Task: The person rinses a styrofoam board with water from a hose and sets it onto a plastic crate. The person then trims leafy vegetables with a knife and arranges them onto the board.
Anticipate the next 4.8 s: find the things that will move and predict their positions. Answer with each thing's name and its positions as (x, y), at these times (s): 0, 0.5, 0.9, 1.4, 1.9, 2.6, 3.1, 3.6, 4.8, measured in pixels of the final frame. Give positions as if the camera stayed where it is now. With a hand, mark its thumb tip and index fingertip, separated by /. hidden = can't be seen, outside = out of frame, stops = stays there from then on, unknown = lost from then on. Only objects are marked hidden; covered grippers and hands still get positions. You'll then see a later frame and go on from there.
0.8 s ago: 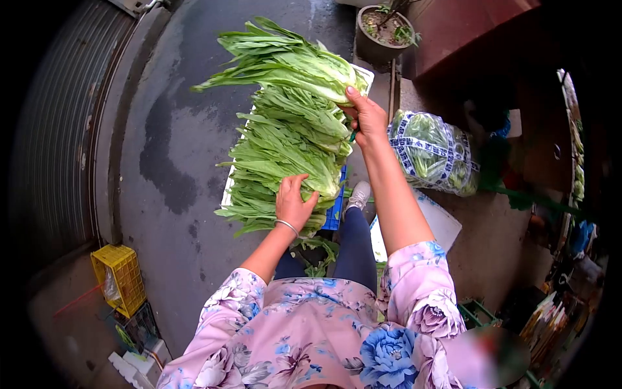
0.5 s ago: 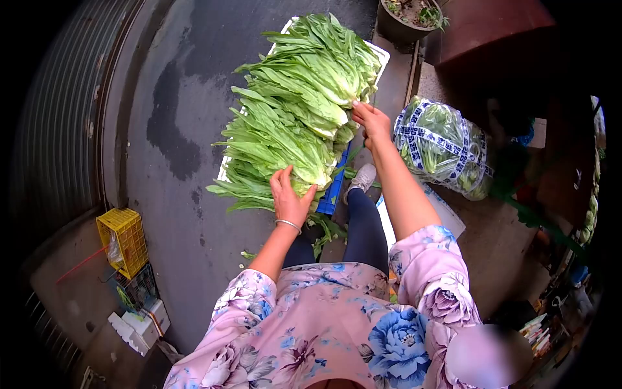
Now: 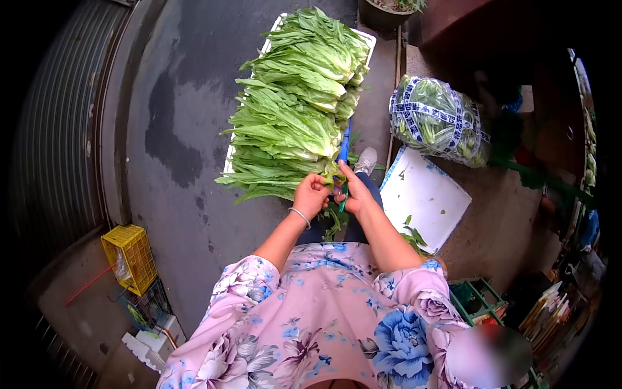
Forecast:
long green lettuce head: (299, 78) (299, 78) (299, 78) (321, 41) (303, 51) (295, 56) (306, 51) (357, 38) hidden
long green lettuce head: (290, 134) (293, 125) (294, 109) (340, 57) (340, 57) (340, 57) (340, 57) hidden hidden
small knife with teal handle: (344, 193) (362, 163) (409, 217) (353, 52) (357, 64) (331, 55) (380, 153) (409, 238) hidden
trimmed lettuce leaf scrap: (330, 173) (347, 182) (395, 232) hidden hidden hidden hidden hidden hidden
trimmed lettuce leaf scrap: hidden hidden hidden hidden hidden hidden (382, 103) (416, 230) hidden
left hand: (330, 187)/(325, 183) (310, 158)/(316, 132) (306, 139)/(304, 117) (331, 55)/(318, 41) (321, 48)/(310, 47) (310, 54)/(301, 53) (328, 47)/(306, 50) (391, 54)/(378, 42) unknown
right hand: (343, 160)/(333, 171) (358, 167)/(361, 165) (402, 223)/(407, 219) (345, 59)/(353, 49) (350, 64)/(354, 63) (334, 62)/(340, 59) (392, 103)/(395, 105) (408, 239)/(405, 246) unknown

